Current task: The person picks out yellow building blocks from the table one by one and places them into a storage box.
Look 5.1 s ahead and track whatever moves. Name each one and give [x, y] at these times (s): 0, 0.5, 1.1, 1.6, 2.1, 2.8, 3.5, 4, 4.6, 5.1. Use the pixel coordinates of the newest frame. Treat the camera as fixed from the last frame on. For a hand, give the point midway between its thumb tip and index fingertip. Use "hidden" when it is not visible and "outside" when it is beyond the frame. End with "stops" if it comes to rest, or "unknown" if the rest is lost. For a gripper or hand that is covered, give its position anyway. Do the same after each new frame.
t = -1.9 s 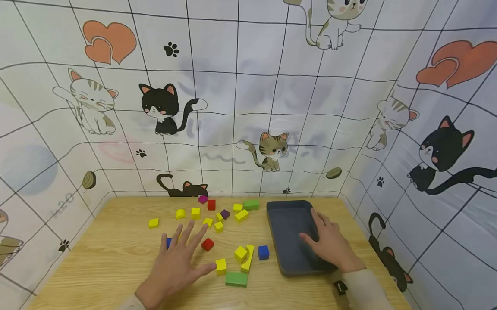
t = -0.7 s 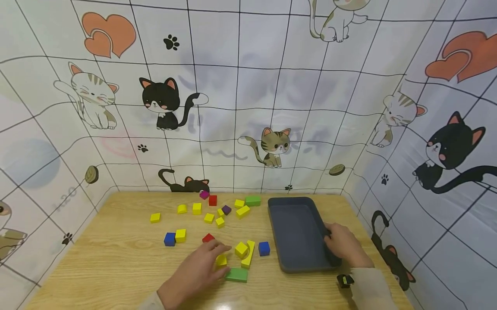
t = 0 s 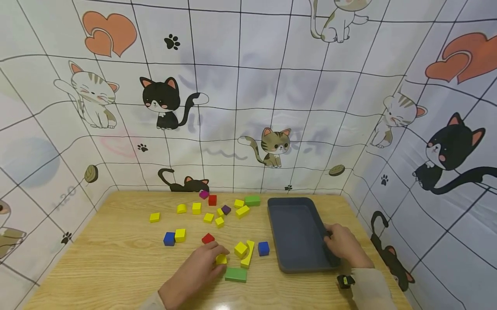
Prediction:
yellow cube block: [222, 259] [232, 252] [271, 245] [291, 246] [296, 249] [293, 252] stops
yellow cube block: [241, 250] [241, 250] [241, 250] [241, 250] [241, 250] [241, 250] [241, 250] [241, 248] [242, 245] [250, 239]
left hand: [230, 262] [242, 254] [279, 247] [298, 248] [303, 249] [261, 238] [249, 249] [250, 252] [251, 248] [258, 241]

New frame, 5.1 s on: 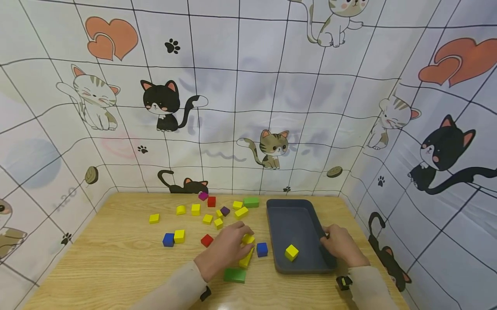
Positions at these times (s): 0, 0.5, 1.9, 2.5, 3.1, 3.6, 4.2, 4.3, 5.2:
yellow cube block: [248, 239] [270, 233] [279, 240] stops
yellow arch block: [246, 257] [246, 257] [246, 257] [246, 257] [246, 257] [245, 255] [247, 255] [248, 255] [253, 249]
left hand: [256, 241] [278, 235] [284, 236] [263, 244] [257, 257] [254, 257] [255, 257] [255, 257] [261, 250]

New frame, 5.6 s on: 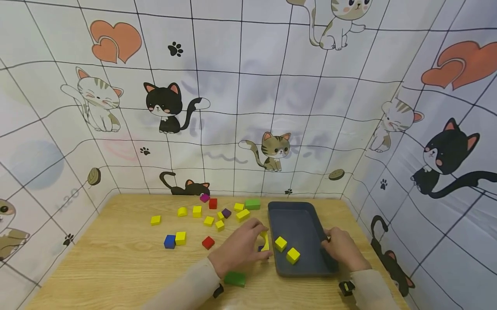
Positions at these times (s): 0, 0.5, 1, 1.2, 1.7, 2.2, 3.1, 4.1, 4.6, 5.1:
yellow arch block: [266, 243] [284, 233] [295, 229] [295, 229] [288, 236] stops
left hand: [273, 243] [292, 234] [302, 229] [302, 229] [295, 226] [275, 217] [248, 215] [246, 218] stops

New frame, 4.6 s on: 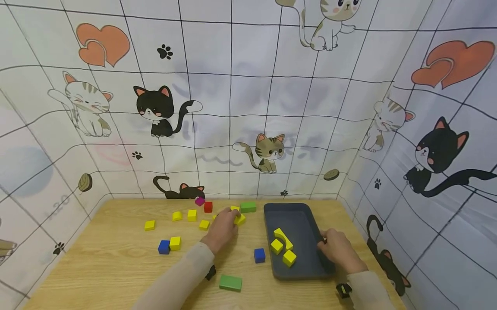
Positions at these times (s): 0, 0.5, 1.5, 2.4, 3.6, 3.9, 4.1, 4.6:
yellow rectangular block: [241, 219] [240, 220] [261, 211] [278, 217] [274, 222] stops
left hand: [240, 221] [240, 222] [262, 214] [280, 218] [249, 211] [244, 215] [244, 215] [242, 218]

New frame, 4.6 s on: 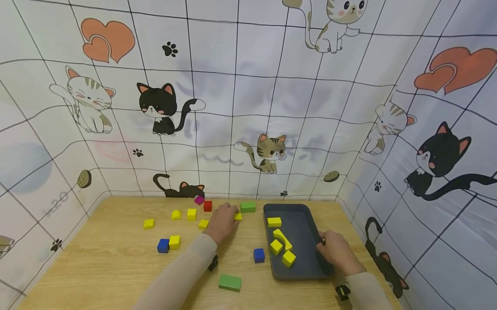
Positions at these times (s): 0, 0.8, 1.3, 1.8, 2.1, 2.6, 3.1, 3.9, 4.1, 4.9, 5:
yellow triangular block: [238, 216] [240, 219] [249, 221] [266, 231] [276, 243] [280, 260] [284, 270] stops
left hand: [242, 217] [244, 220] [254, 223] [270, 232] [281, 245] [286, 261] [287, 263] [258, 241] [243, 234] [227, 231] [226, 230]

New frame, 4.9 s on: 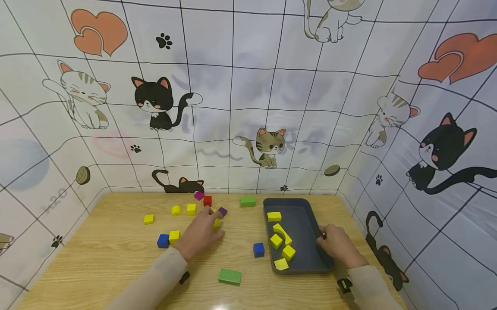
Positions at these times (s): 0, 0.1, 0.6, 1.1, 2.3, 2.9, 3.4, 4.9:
small yellow cube block: [217, 223] [217, 223] [220, 224] [225, 223] [287, 248] [308, 260] hidden [301, 259]
left hand: [226, 226] [225, 226] [224, 226] [233, 226] [292, 250] [312, 263] [313, 262] [198, 233]

